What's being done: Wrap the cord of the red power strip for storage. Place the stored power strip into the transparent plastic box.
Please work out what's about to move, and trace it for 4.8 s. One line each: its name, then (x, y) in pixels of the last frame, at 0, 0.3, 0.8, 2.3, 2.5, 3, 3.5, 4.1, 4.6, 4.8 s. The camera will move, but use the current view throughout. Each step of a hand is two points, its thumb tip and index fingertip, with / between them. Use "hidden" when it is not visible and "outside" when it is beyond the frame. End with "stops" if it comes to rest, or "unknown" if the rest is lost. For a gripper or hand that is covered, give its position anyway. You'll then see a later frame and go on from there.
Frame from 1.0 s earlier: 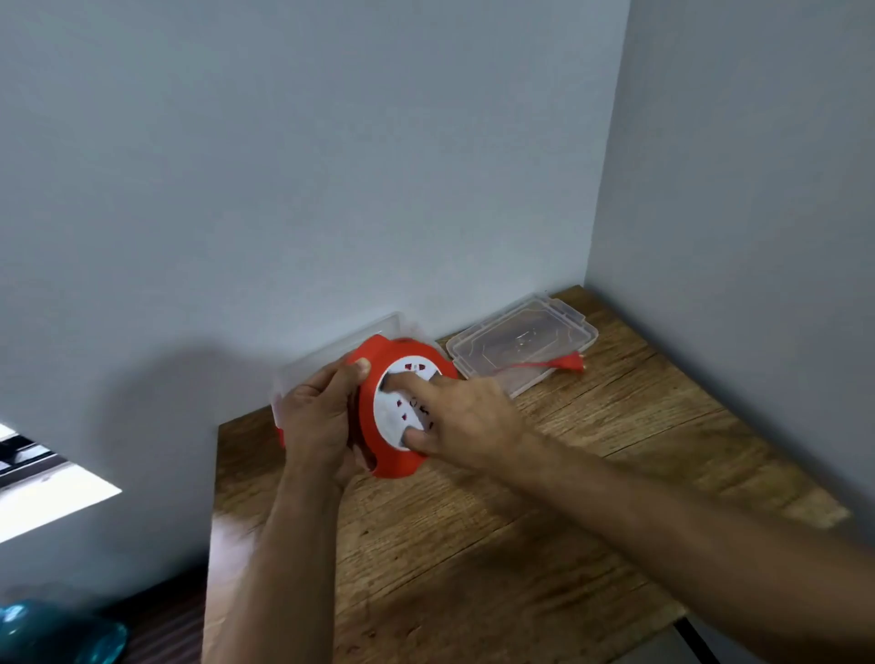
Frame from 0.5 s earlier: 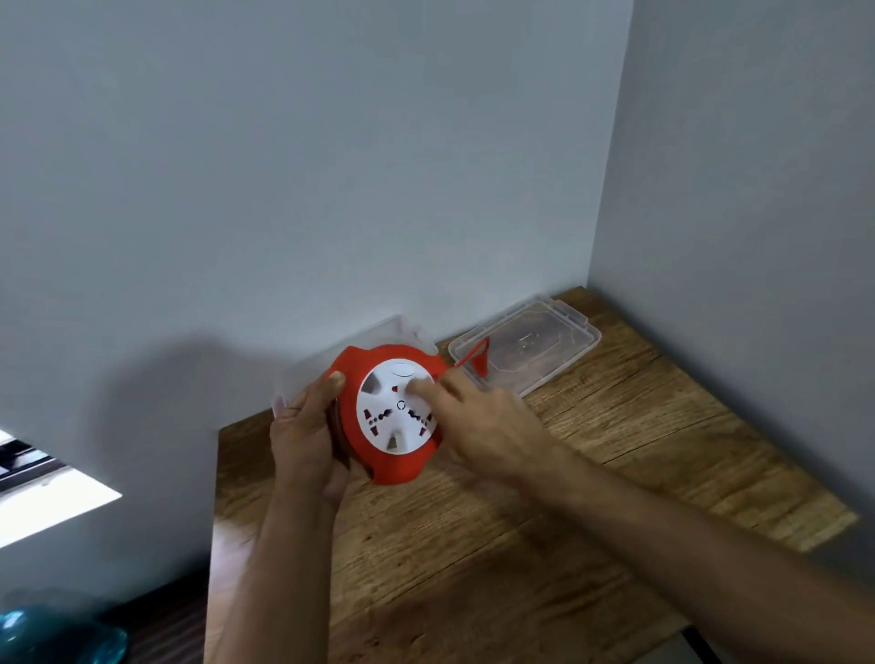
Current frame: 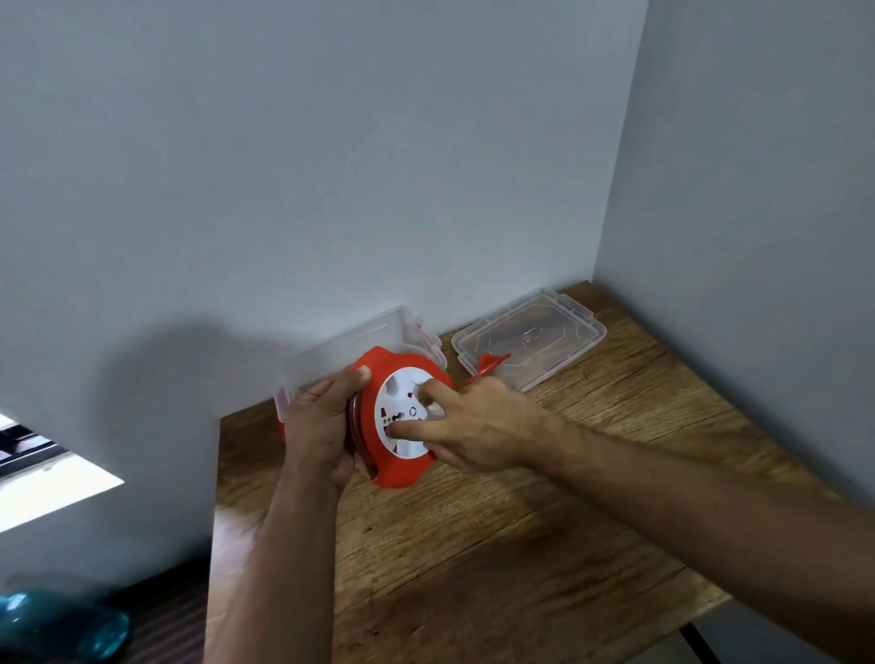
red round power strip reel: (403, 415) (402, 407) (412, 393) (359, 400) (369, 395) (391, 364) (408, 407) (421, 408) stops
transparent plastic box: (353, 357) (353, 357) (353, 357) (407, 400) (414, 401) (400, 414) (400, 414) (400, 414) (410, 417) (412, 418)
left hand: (368, 373)/(377, 372) (361, 365)/(365, 364) (384, 366)/(379, 345) (306, 395)/(314, 384) (319, 387)/(323, 376) (337, 352)/(335, 335) (391, 405)/(370, 385) (377, 389)/(371, 373) (391, 404)/(372, 378) (388, 404)/(371, 382)
right hand: (424, 445)/(390, 418) (409, 423)/(387, 376) (408, 367)/(413, 391) (454, 392)/(460, 392) (460, 363)/(466, 349) (410, 355)/(419, 336) (422, 386)/(396, 338) (404, 376)/(384, 358) (441, 332)/(428, 330) (503, 334)/(497, 329)

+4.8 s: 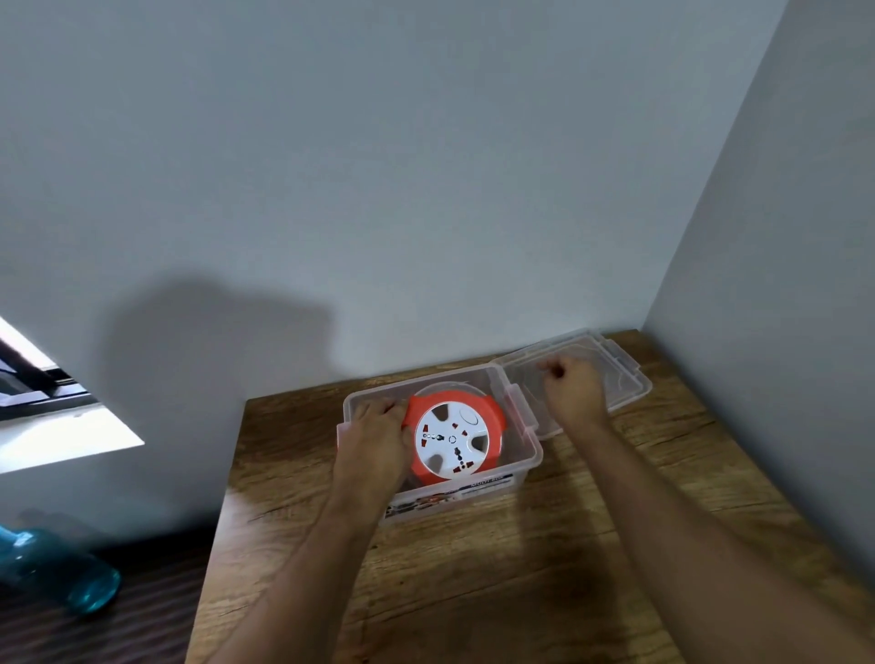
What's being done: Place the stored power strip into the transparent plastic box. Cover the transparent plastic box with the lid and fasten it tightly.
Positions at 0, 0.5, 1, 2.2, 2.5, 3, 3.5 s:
transparent plastic lid: (574, 374) (572, 369) (545, 260) (435, 426) (442, 427) stops
left hand: (417, 423)/(403, 396) (388, 412)/(400, 404) (353, 415)/(370, 388) (356, 445)/(340, 418) (351, 435)/(338, 417) (353, 437)/(350, 448) (352, 446)/(348, 454)
right hand: (546, 372)/(540, 365) (536, 414)/(539, 408) (534, 311)/(546, 316) (499, 416)/(542, 414) (519, 426)/(532, 431) (514, 437)/(514, 430) (524, 419)/(526, 426)

